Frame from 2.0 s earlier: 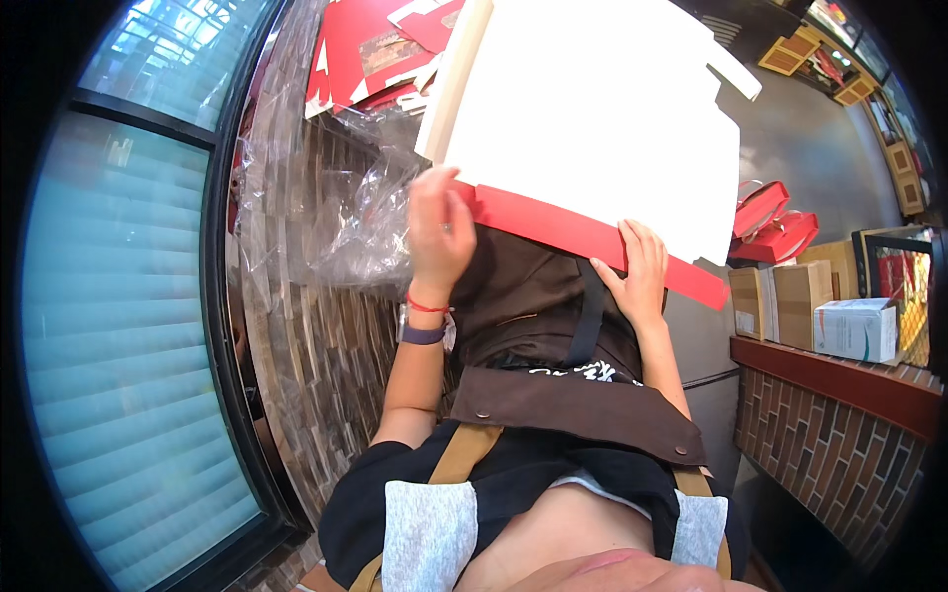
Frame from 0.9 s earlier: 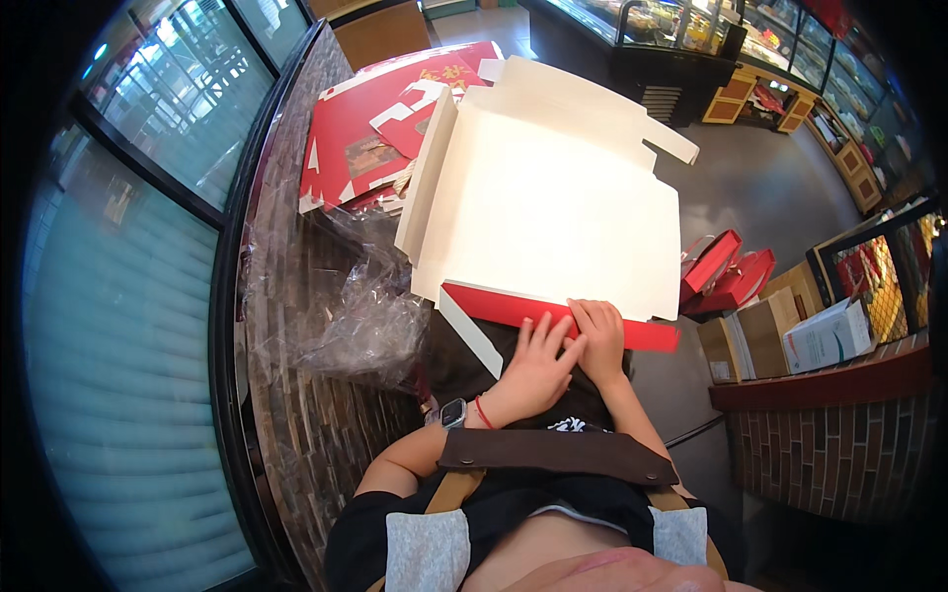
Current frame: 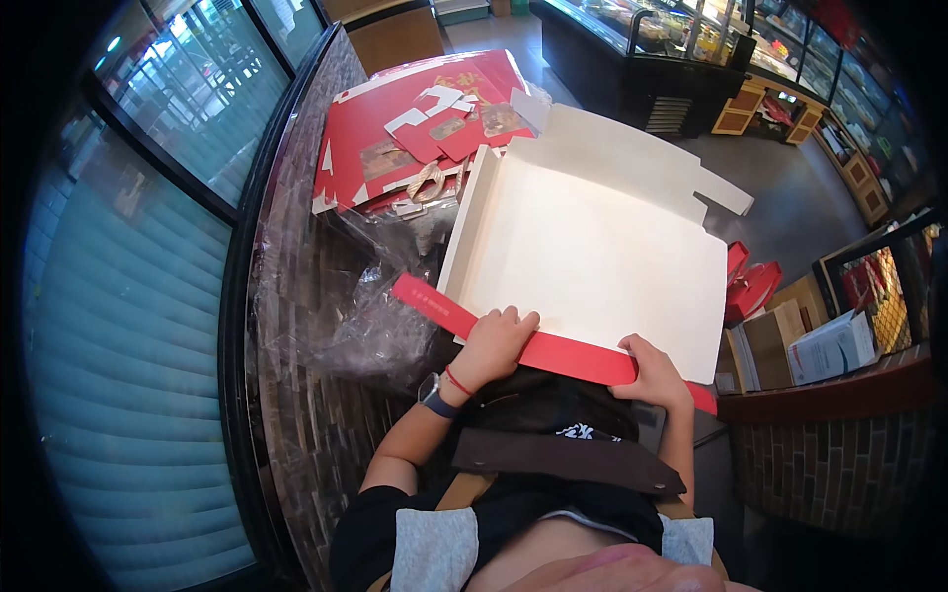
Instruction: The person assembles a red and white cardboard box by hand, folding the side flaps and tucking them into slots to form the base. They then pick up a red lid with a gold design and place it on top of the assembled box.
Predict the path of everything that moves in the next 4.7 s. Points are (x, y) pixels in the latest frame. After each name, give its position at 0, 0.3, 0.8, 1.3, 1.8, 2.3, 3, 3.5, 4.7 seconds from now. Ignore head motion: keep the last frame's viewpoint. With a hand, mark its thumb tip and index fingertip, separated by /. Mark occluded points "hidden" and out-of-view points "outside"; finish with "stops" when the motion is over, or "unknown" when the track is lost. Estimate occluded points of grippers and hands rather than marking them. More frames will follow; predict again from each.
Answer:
red and white cardboard box blank: (595, 255) (579, 253) (575, 245) (573, 244) (574, 235) (578, 231) (576, 237) (584, 244) (585, 248)
left hand: (519, 345)/(527, 327) (515, 377)/(525, 333) (527, 373)/(523, 317) (545, 351)/(557, 305) (543, 346)/(554, 296) (544, 348)/(549, 286) (550, 345)/(540, 309) (550, 344)/(539, 320) (541, 358)/(536, 336)
right hand: (617, 388)/(625, 352) (612, 379)/(619, 339) (602, 361)/(615, 329) (576, 350)/(597, 308) (568, 354)/(592, 293) (568, 351)/(591, 295) (570, 347)/(592, 314) (574, 349)/(593, 323) (611, 372)/(615, 357)

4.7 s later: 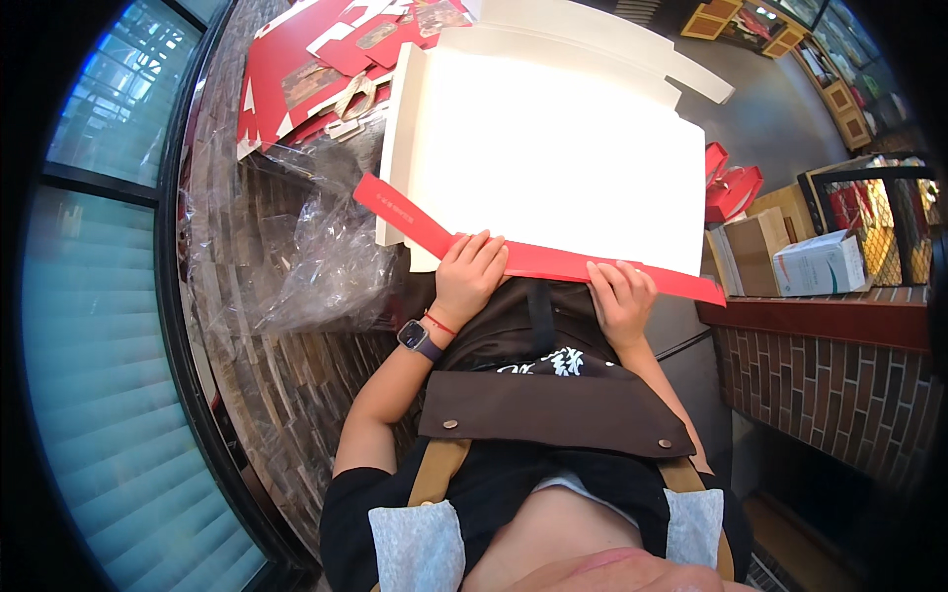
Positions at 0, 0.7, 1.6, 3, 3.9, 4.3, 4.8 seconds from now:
left hand: (512, 271)/(503, 248) (526, 271)/(540, 250) (513, 243)/(520, 225) (512, 273)/(523, 244) (538, 241)/(538, 194) (502, 246)/(519, 222) (501, 263)/(512, 249)
right hand: (591, 281)/(594, 265) (584, 284)/(592, 270) (672, 261)/(665, 250) (583, 291)/(604, 250) (565, 255)/(583, 214) (560, 263)/(576, 226) (571, 278)/(576, 257)

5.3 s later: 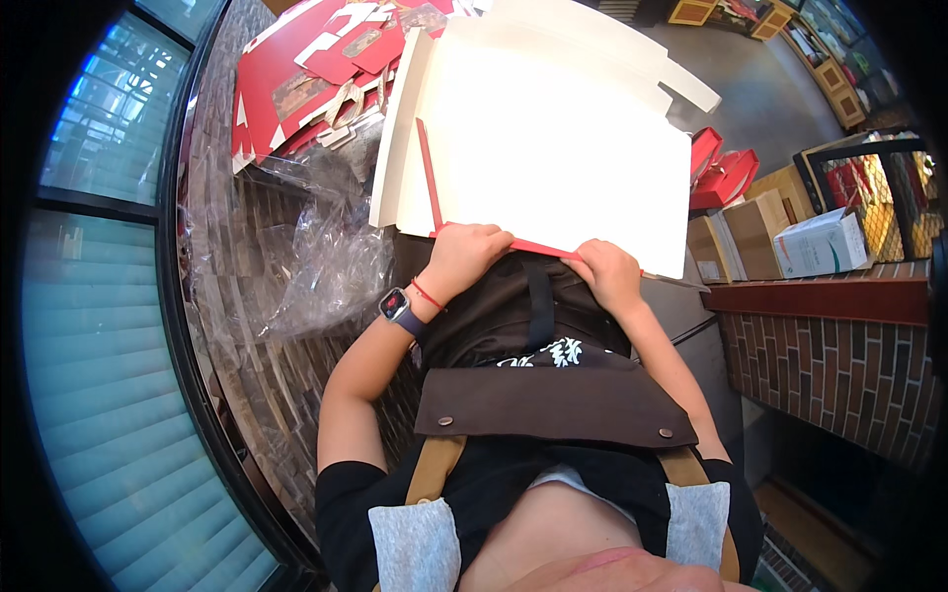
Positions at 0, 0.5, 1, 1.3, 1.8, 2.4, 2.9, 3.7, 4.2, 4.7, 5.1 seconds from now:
red and white cardboard box blank: (545, 141) (545, 135) (547, 140) (526, 151) (527, 155) (526, 140) (588, 137) (481, 110) (470, 131) stops
left hand: (508, 249)/(503, 244) (501, 257)/(497, 254) (498, 261)/(502, 254) (503, 267)/(505, 260) (509, 269)/(508, 261) (458, 271)/(463, 253) (517, 264)/(465, 210) (441, 213)/(391, 162) (384, 206)/(371, 179) (467, 263)/(463, 250) (454, 275)/(444, 252)
right hand: (567, 261)/(581, 259) (610, 265)/(633, 250) (633, 260)/(642, 238) (625, 276)/(635, 257) (613, 279)/(601, 265) (603, 275)/(595, 264) (613, 248)/(615, 237) (474, 300)/(461, 219) (547, 266)/(550, 195) (533, 263)/(518, 192) (531, 261)/(517, 195)

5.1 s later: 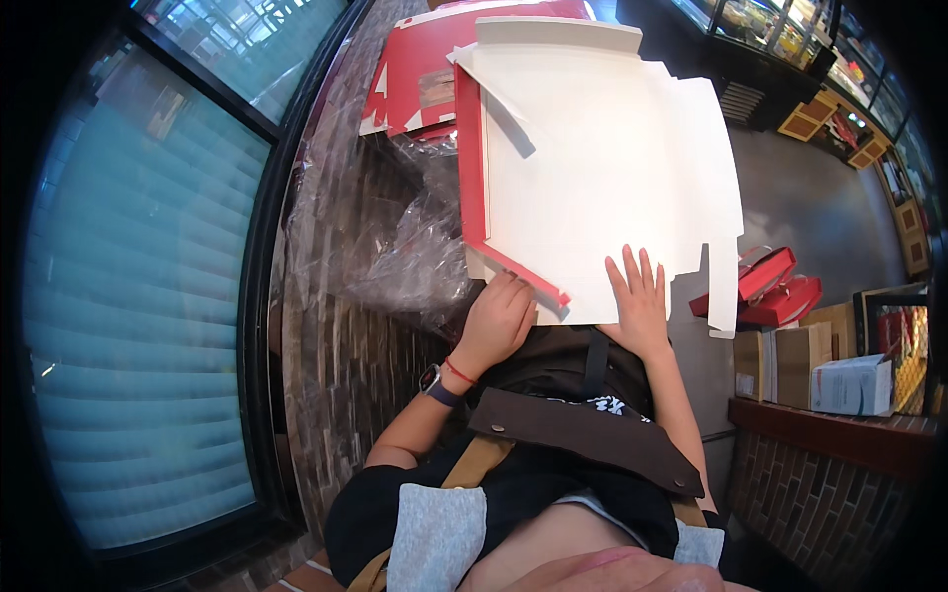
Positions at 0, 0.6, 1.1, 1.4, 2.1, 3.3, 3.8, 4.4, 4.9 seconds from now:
red and white cardboard box blank: (590, 181) (588, 177) (588, 175) (617, 201) (642, 230) (648, 203) (650, 207) (649, 212) (652, 215)
left hand: (532, 308)/(531, 284) (454, 248)/(466, 223) (465, 250)/(488, 219) (509, 264)/(525, 240) (540, 288)/(559, 274) (577, 265)/(620, 207) (574, 263)/(584, 244) (563, 291)/(576, 269) (588, 318)/(605, 305)
right hand: (600, 321)/(610, 258) (681, 288)/(658, 255) (673, 293)/(661, 257) (686, 319)/(672, 283) (692, 358)/(684, 345) (636, 315)/(678, 255) (631, 319)/(657, 291) (634, 339)/(642, 313) (629, 346)/(637, 322)

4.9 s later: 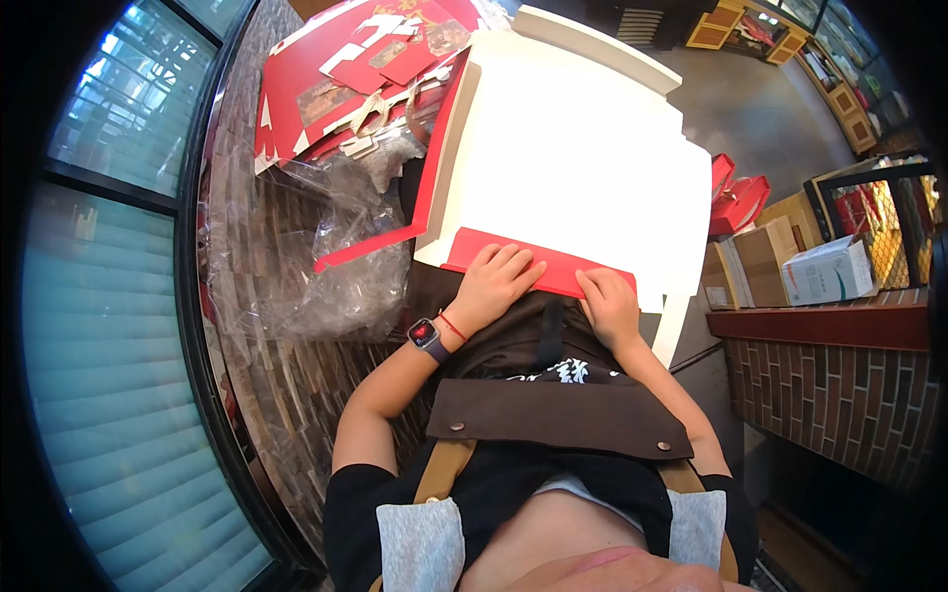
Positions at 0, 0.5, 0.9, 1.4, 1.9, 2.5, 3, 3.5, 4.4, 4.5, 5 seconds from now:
red and white cardboard box blank: (563, 160) (556, 152) (558, 151) (591, 136) (616, 56) (506, 151) (485, 162) (481, 148) (502, 132) (503, 129) (510, 142)
left hand: (527, 282)/(540, 264) (506, 261)/(497, 246) (517, 242)/(479, 232) (475, 224)/(457, 195) (560, 267)/(541, 196) (458, 247)/(435, 212) (415, 257)/(387, 227) (351, 243)/(362, 246) (482, 239)/(479, 163) (483, 241)/(483, 174) (490, 253)/(498, 230)
right hand: (579, 297)/(580, 271) (573, 272)/(584, 267) (572, 254)/(588, 253) (652, 249)/(660, 256) (685, 118)/(657, 111) (446, 237)/(432, 180) (572, 296)/(569, 240) (577, 258)/(576, 246) (536, 236)/(540, 162) (539, 236)/(545, 166) (553, 255)/(555, 224)

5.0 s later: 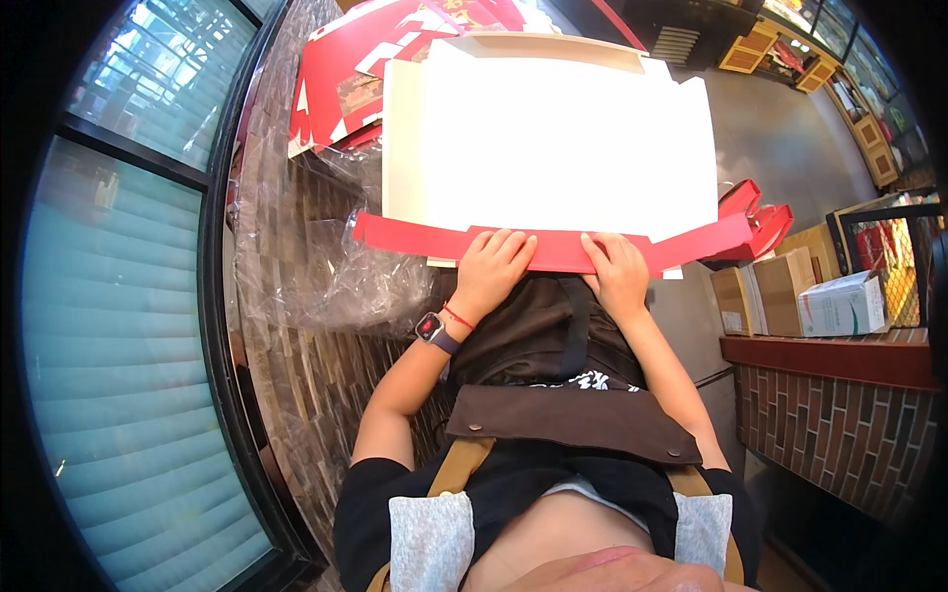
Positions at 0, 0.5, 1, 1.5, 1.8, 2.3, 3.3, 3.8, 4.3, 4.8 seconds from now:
red and white cardboard box blank: (551, 151) (550, 148) (550, 149) (550, 149) (545, 151) (554, 148) (551, 142) (563, 144) (548, 173) (546, 169)
left hand: (521, 259)/(531, 238) (536, 247)/(532, 249) (533, 252)/(529, 256) (494, 258)/(472, 247) (437, 246)/(409, 236) (486, 263)/(479, 231) (513, 249)/(495, 231) (543, 256)/(468, 187) (428, 228)/(402, 188) (409, 233)/(423, 238)
right hand: (583, 268)/(587, 237) (584, 266)/(595, 237) (634, 274)/(667, 240) (610, 264)/(604, 242) (608, 264)/(599, 241) (609, 266)/(599, 240) (584, 250)/(611, 247) (527, 208)/(531, 203) (622, 239)/(627, 214) (646, 290)/(634, 260)

